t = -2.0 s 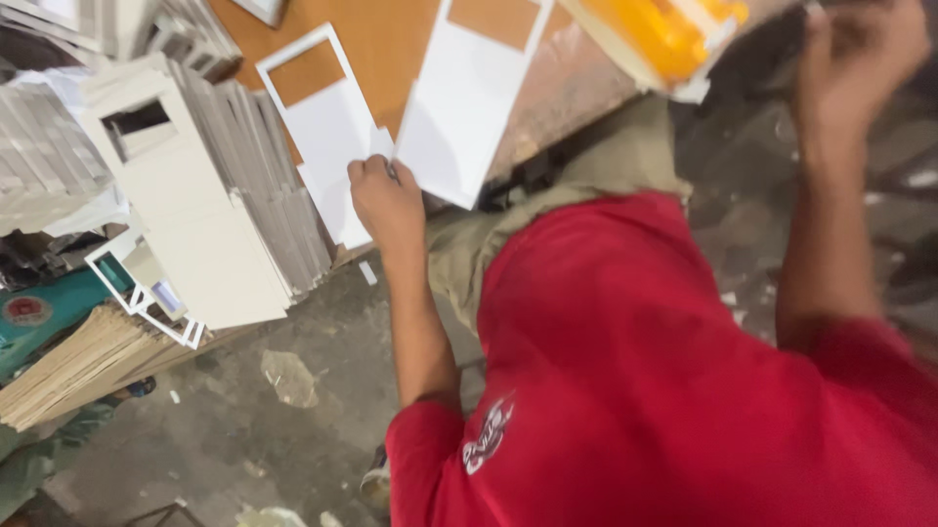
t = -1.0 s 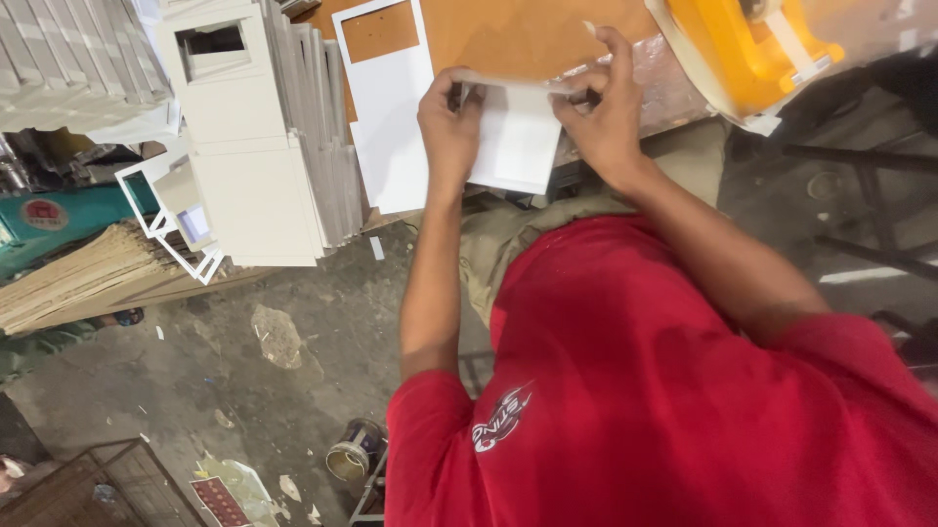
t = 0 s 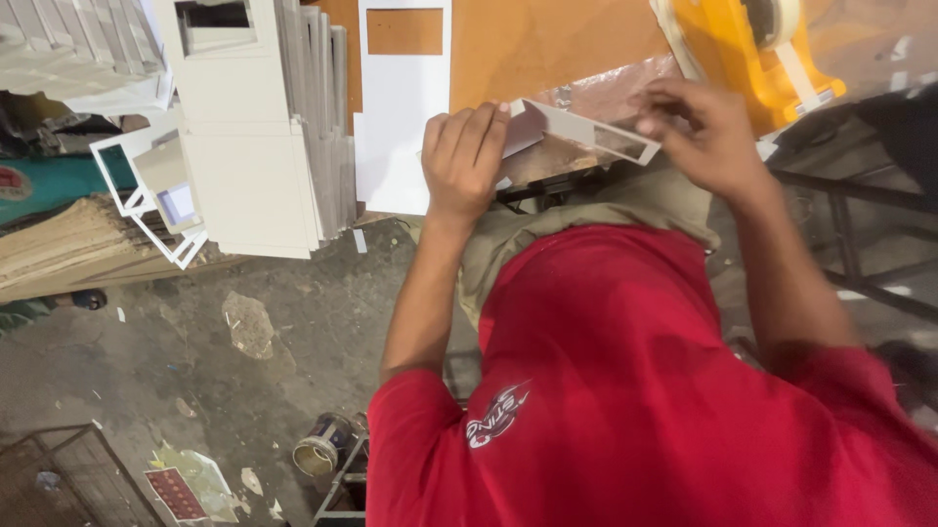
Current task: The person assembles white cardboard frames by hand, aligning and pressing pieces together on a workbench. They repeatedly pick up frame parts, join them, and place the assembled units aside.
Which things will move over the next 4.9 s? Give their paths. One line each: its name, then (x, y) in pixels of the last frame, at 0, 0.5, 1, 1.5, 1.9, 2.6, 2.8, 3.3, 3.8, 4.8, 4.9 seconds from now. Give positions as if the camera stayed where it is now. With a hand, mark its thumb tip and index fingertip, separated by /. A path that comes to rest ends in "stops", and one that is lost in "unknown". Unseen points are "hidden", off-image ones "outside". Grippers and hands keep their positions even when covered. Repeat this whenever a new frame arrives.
white cardboard box blank with window: (554, 129) (550, 152) (548, 155) (551, 156) (551, 155) (568, 150) (566, 134) (554, 106) (553, 120) (556, 159) (555, 160)
small piece of tape: (577, 81) (548, 112) (541, 126) (540, 130) (537, 128) hidden hidden hidden hidden hidden hidden
left hand: (504, 128)/(502, 103) (518, 146)/(513, 126) (520, 144)/(515, 131) (521, 143)/(517, 141) (522, 144)/(516, 139) (523, 140)/(514, 144) (514, 140)/(506, 129) (499, 88)/(492, 93) (510, 88)/(504, 75) (513, 128)/(518, 107) (513, 128)/(518, 107)
right hand: (643, 122)/(639, 91) (564, 110)/(552, 112) (555, 120)/(557, 124) (556, 118)/(563, 120) (547, 118)/(560, 120) (541, 121)/(574, 88) (561, 119)/(575, 53) (600, 127)/(571, 68) (567, 115)/(560, 90) (574, 148)/(559, 115) (573, 150)/(558, 118)

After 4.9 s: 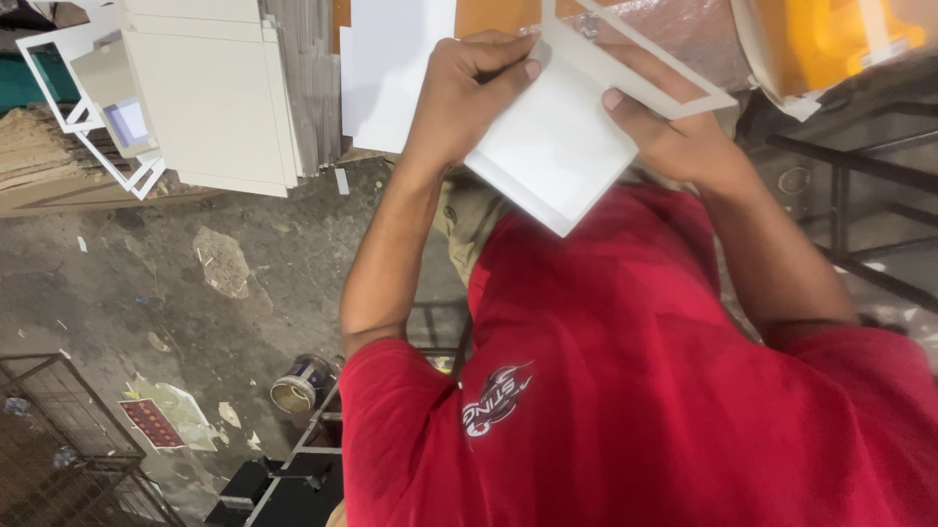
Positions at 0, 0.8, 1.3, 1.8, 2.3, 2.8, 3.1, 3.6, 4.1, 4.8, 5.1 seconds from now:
white cardboard box blank with window: (579, 110) (592, 129) (569, 37) (565, 33) (562, 34) (558, 39) (560, 34) (581, 138) (619, 198) (618, 211) (617, 211)
small piece of tape: hidden hidden hidden hidden hidden (863, 68) outside (757, 87) (700, 153) (684, 170) (683, 174)
left hand: (537, 66)/(543, 40) (541, 98)/(550, 85) (516, 28)/(502, 30) (513, 27)/(501, 27) (511, 30)/(500, 29) (507, 31)/(500, 17) (509, 33)/(498, 14) (538, 80)/(538, 58) (594, 143)/(567, 152) (599, 160)/(561, 182) (599, 169)/(562, 187)
right hand: (606, 99)/(591, 57) (606, 103)/(610, 87) (925, 12)/outside (914, 1)/outside (917, 52)/outside (867, 83)/(914, 70) outside (793, 99)/(858, 24) (714, 156)/(706, 64) (705, 176)/(689, 89) (701, 181)/(686, 98)

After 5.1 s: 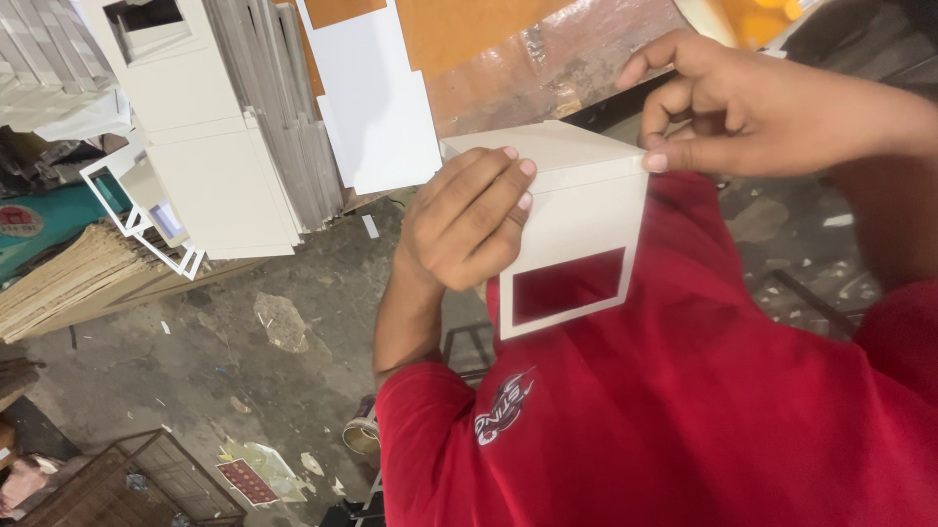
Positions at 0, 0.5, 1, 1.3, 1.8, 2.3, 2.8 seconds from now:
white cardboard box blank with window: (572, 212) (583, 234) (544, 148) (520, 82) (522, 91) (520, 99) (523, 106)
left hand: (532, 181)/(500, 205) (547, 212)/(513, 243) (483, 134)/(474, 125) (479, 110)/(458, 81) (465, 138)/(468, 48) (492, 54)/(509, 56) (491, 63)/(504, 37)
right hand: (658, 164)/(626, 88) (631, 185)/(633, 111) (682, 0)/outside (560, 58)/(557, 25) (549, 49)/(540, 30) (540, 55)/(536, 45) (538, 58)/(530, 46)

